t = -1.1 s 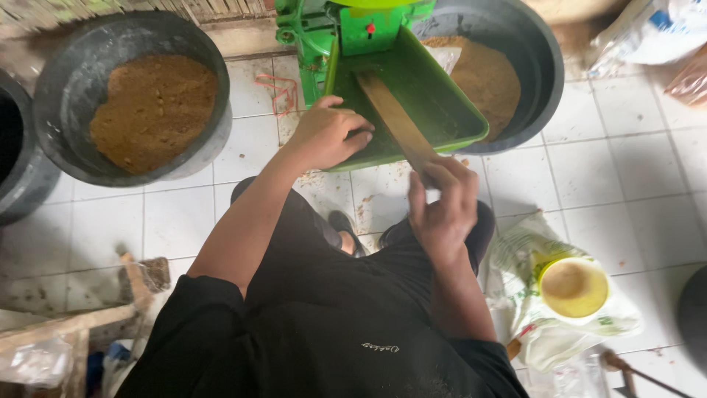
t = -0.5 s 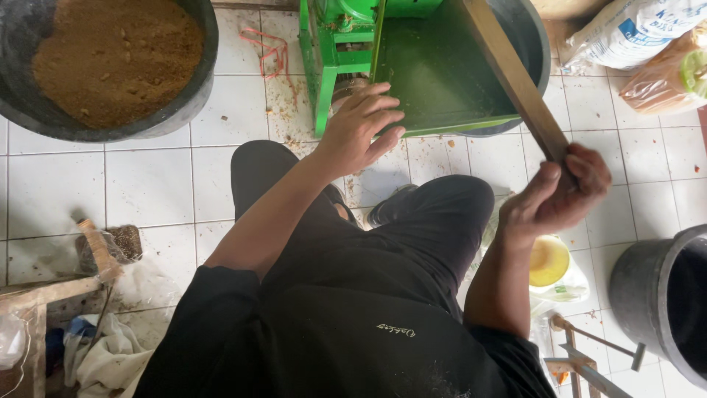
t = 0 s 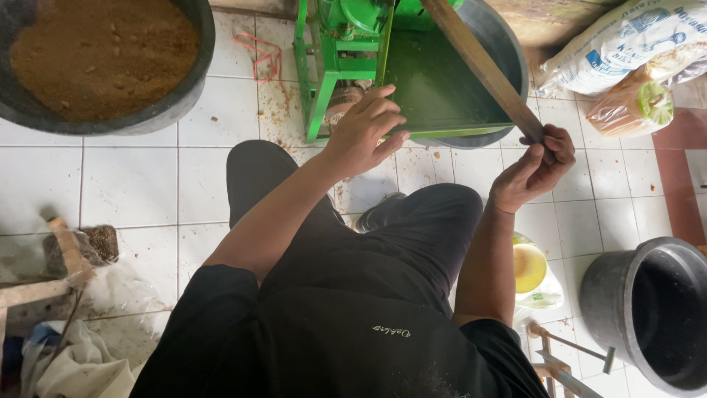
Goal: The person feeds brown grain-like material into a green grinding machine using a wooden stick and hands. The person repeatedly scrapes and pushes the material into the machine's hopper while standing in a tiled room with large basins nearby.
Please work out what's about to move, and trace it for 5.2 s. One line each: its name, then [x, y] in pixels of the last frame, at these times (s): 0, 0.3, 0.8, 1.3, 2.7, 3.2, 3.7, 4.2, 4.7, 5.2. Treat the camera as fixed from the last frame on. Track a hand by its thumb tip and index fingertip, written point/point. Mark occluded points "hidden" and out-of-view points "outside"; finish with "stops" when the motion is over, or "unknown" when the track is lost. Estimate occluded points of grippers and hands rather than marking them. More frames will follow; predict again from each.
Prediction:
flat wooden stick: [477, 60] [481, 60] [476, 88] [500, 92] [486, 95] stops
left hand: [407, 138]/[400, 126] [406, 136]/[401, 122] [404, 137]/[406, 119] [404, 141]/[402, 123] [363, 10]/[403, 41] outside/[432, 6] [449, 111]/[445, 63] [389, 139]/[396, 95] [375, 166]/[374, 136] [423, 144]/[413, 121]
right hand: [539, 145]/[547, 139] [520, 123]/[530, 121] [519, 111]/[521, 117] [565, 104]/[556, 117] [435, 77]/[411, 48] [400, 62]/[408, 15] [484, 166]/[506, 154] [447, 201]/[459, 188] [459, 203]/[469, 196] [541, 299]/[537, 314]

